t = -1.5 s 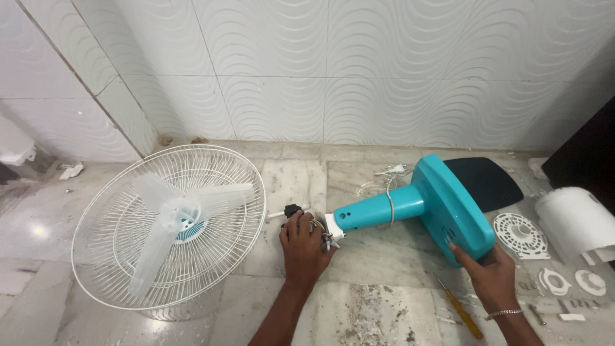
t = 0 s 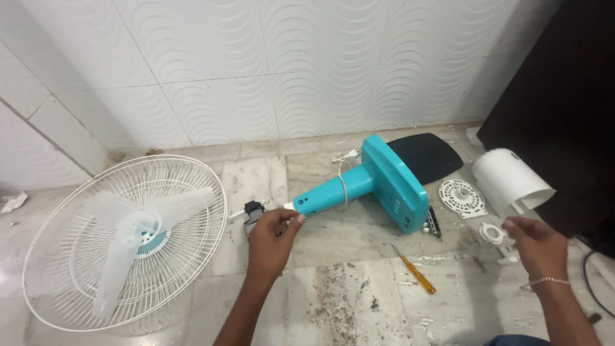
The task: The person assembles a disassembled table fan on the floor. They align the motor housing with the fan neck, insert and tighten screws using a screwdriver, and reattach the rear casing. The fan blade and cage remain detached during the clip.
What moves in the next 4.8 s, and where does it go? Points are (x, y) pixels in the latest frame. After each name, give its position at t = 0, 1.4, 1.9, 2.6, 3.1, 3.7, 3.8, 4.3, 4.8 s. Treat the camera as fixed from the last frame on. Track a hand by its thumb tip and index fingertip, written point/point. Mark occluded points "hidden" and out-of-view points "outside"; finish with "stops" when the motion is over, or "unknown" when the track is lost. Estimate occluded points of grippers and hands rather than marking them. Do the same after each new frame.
long metal bolt: hidden hidden (359, 220) (342, 229) (343, 232) stops
left hand: (302, 218)/(296, 215) (288, 220)/(271, 196) (328, 227)/(306, 194) (337, 237)/(333, 228) (336, 237)/(334, 229) (337, 239)/(337, 231) stops
right hand: (507, 226)/(509, 221) (449, 182)/(455, 175) (372, 219)/(365, 211) (359, 231)/(352, 220) (357, 224)/(348, 237) (355, 243)/(356, 235) (356, 233)/(352, 236) (360, 226)/(349, 247) (351, 245)/(356, 223)

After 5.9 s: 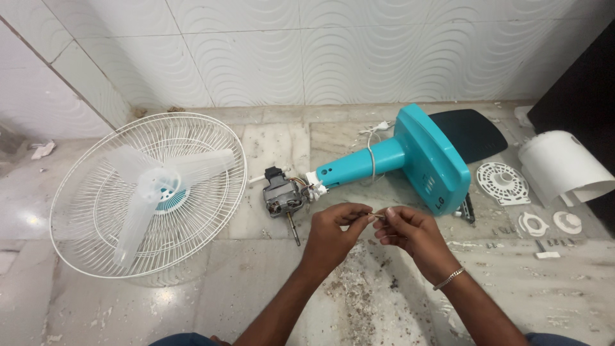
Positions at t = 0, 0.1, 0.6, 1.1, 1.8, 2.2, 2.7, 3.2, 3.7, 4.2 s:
long metal bolt: (377, 215) (377, 215) (375, 218) (376, 217) (376, 216) (374, 213) (361, 201) (352, 198) (346, 192) (313, 158)
small metal nut: hidden hidden hidden hidden hidden (386, 212) (395, 210) (398, 223) (401, 235) (403, 246)
left hand: (370, 218)/(369, 210) (370, 218)/(369, 210) (369, 220)/(369, 212) (369, 219)/(368, 210) (366, 218)/(368, 209) (367, 214)/(364, 209) (353, 201)/(352, 200) (349, 199)/(345, 198) (342, 194)/(340, 194) (309, 163)/(306, 158)
right hand: (389, 211)/(377, 215) (386, 211)/(375, 220) (385, 222)/(381, 215) (382, 224)/(382, 212) (394, 214)/(380, 216) (391, 217)/(389, 210) (400, 211)/(393, 203) (416, 241)/(396, 237) (408, 245)/(406, 243) (419, 202)/(421, 192)

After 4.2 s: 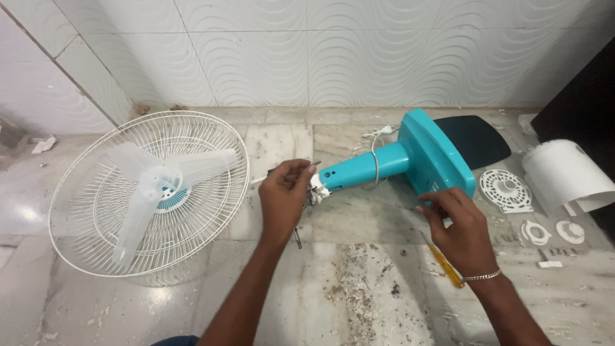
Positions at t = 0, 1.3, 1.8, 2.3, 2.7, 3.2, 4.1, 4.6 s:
grey metal fan motor: (281, 198) (281, 198) (281, 198) (281, 198) (279, 196) (282, 198) (277, 205) (288, 217)
left hand: (311, 168)/(308, 163) (324, 174)/(327, 172) (314, 186)/(331, 173) (334, 180)/(323, 166) (336, 206)/(327, 171) (330, 191)/(328, 177) (329, 203)/(327, 181) (339, 217)/(337, 201)
right hand: (422, 210)/(424, 200) (438, 189)/(466, 163) (439, 190)/(466, 164) (442, 190)/(466, 166) (442, 192)/(467, 165) (447, 196)/(484, 166) (455, 200)/(490, 169) (454, 197)/(499, 159)

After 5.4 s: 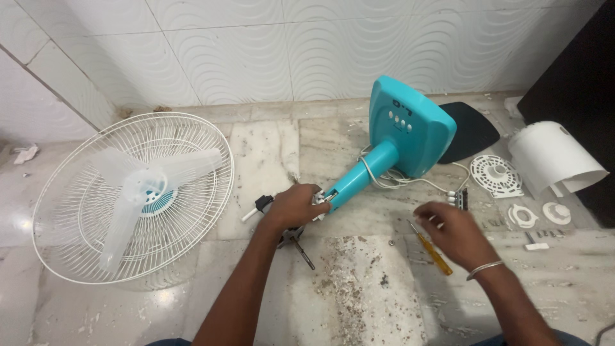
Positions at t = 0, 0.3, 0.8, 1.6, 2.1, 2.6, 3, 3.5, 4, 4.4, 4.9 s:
small metal nut: (391, 242) hidden hidden (345, 217) (339, 214) (338, 215) (338, 212) hidden hidden hidden hidden
right hand: (418, 221)/(415, 214) (398, 245)/(393, 237) (387, 242)/(390, 237) (348, 218)/(348, 210) (340, 216)/(343, 211) (339, 216)/(342, 212) (338, 216)/(341, 211) (341, 211)/(343, 216) (337, 216)/(341, 211) (349, 209)/(347, 212) (342, 211)/(344, 213)

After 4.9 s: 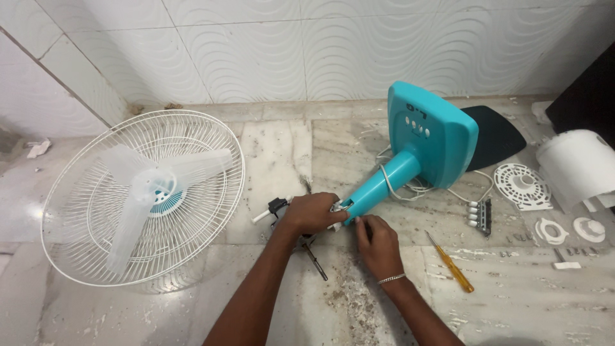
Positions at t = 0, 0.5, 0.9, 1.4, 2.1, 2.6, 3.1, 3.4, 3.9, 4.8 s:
right hand: (358, 221)/(360, 223) (354, 225)/(360, 223) (361, 222)/(364, 222) (361, 224)/(360, 233) (361, 225)/(364, 224) (358, 222)/(355, 235) (354, 222)/(357, 226) (357, 222)/(360, 224) (363, 219)/(362, 228) (372, 219)/(370, 225)

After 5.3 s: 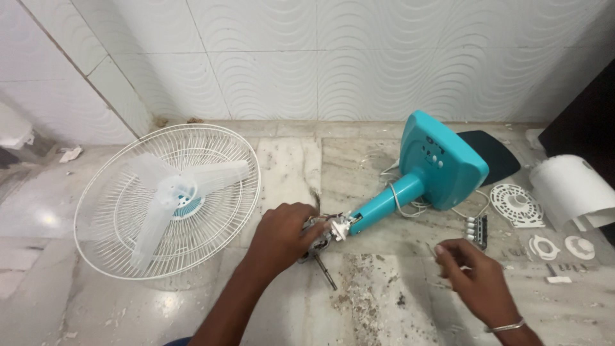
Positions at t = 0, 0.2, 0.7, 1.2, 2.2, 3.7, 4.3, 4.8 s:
teal fan stand with base: (420, 179) (418, 185) (419, 178) (427, 180) (430, 195) (420, 186) stops
grey metal fan motor: (311, 239) (311, 243) (307, 234) (307, 230) (303, 222) (299, 226) (294, 221) (294, 221)
left hand: (324, 228)/(313, 218) (313, 217)/(305, 222) (352, 240)/(332, 214) (347, 239)/(338, 221) (333, 233)/(327, 216) (325, 214)/(324, 208) (327, 215)/(339, 191) (359, 218)/(353, 189)
right hand: (439, 252)/(438, 249) (442, 239)/(442, 235) (461, 187)/(503, 159) (461, 196)/(487, 184) (455, 244)/(468, 241) (447, 240)/(462, 216) (443, 242)/(458, 219) (460, 231)/(468, 234)

